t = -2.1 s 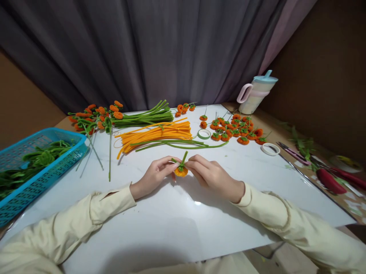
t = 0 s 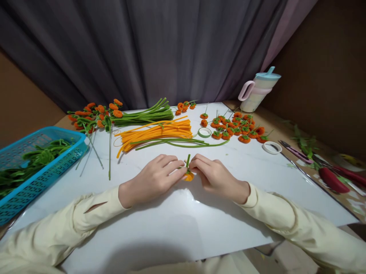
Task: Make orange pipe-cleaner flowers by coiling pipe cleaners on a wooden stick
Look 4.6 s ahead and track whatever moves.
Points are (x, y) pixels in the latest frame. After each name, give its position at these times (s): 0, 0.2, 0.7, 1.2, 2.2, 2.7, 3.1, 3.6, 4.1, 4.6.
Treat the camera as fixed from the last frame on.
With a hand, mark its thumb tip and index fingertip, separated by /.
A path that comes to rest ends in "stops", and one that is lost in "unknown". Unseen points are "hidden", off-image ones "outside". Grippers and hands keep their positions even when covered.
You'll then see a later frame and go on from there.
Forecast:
orange pipe-cleaner flower with green stem: (189, 174) (188, 175) (188, 174) (187, 178) (183, 164) (185, 161) (184, 163) (183, 164) (183, 169) (184, 169)
left hand: (180, 176)/(185, 172) (181, 177)/(183, 176) (180, 177)/(182, 177) (181, 179)/(186, 176) (183, 171)/(184, 156) (176, 160)/(173, 172) (184, 166)/(184, 173) (185, 166)/(183, 171) (187, 170)/(183, 178) (189, 171)/(183, 178)
right hand: (198, 170)/(191, 173) (198, 172)/(191, 175) (200, 170)/(190, 174) (195, 184)/(197, 184) (190, 166)/(190, 170) (191, 163)/(192, 168) (186, 166)/(189, 170) (184, 167)/(189, 171) (188, 170)/(189, 174) (185, 172)/(188, 174)

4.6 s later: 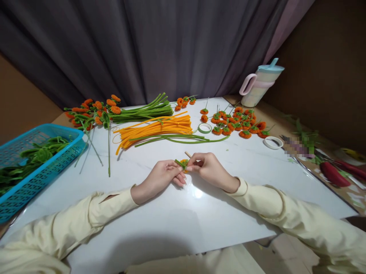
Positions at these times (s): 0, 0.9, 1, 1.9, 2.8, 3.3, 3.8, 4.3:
orange pipe-cleaner flower with green stem: (184, 165) (185, 170) (186, 174) (187, 180) stops
left hand: (189, 167)/(184, 173) (188, 173)/(189, 167) (189, 178)/(190, 173) (191, 185)/(187, 177) (191, 183)/(186, 175) (189, 178)/(185, 172) (190, 178)/(186, 174) (189, 174)/(185, 172)
right hand: (186, 168)/(189, 170) (199, 158)/(187, 157) (199, 163)/(185, 167) (198, 170)/(192, 178) (195, 172)/(192, 179) (195, 169)/(191, 175) stops

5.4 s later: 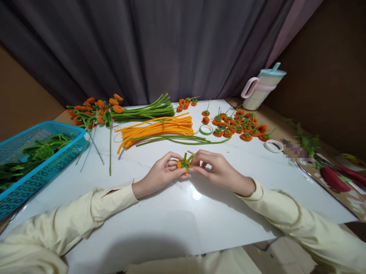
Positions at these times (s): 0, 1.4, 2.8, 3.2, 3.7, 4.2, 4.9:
orange pipe-cleaner flower with green stem: (185, 165) (184, 164) (186, 168) (185, 170) (186, 172) (185, 174) (185, 169)
thin wooden stick: (201, 158) (209, 160) (199, 156) stops
left hand: (188, 169)/(182, 162) (187, 170)/(182, 169) (190, 170)/(186, 166) (188, 171)/(185, 167) (190, 172)/(186, 168) (190, 175)/(186, 171) (189, 171)/(184, 166)

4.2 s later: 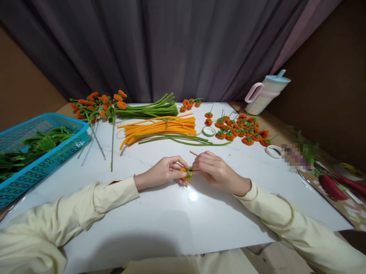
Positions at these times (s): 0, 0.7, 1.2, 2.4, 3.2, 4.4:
orange pipe-cleaner flower with green stem: (187, 174) (187, 169) (188, 168) (184, 167) (187, 168) (190, 171)
thin wooden stick: (200, 157) (201, 158) (205, 161) hidden (207, 162) (208, 162)
right hand: (197, 169)/(193, 174) (197, 167)/(194, 172) (196, 165)/(196, 170) (193, 167)/(197, 171) (200, 179)/(196, 179) (201, 173)/(201, 177)

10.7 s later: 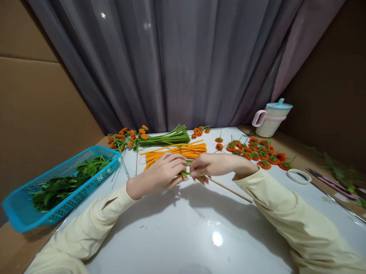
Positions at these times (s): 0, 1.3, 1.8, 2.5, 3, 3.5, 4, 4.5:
orange pipe-cleaner flower with green stem: (184, 174) (184, 191) (186, 185) (188, 181) (189, 178) (187, 175) (186, 168) (187, 170)
left hand: (185, 176)/(187, 173) (189, 189)/(186, 191) (190, 181)/(188, 184) (190, 178)/(189, 180) (191, 175)/(193, 177) (188, 170)/(187, 174) (182, 168)/(188, 167) (182, 168)/(188, 167)
right hand: (193, 176)/(197, 183) (197, 184)/(195, 188) (190, 174)/(201, 183) (192, 171)/(195, 175) (194, 167)/(196, 172) (196, 168)/(191, 177) (189, 164)/(195, 177) (188, 174)/(192, 184)

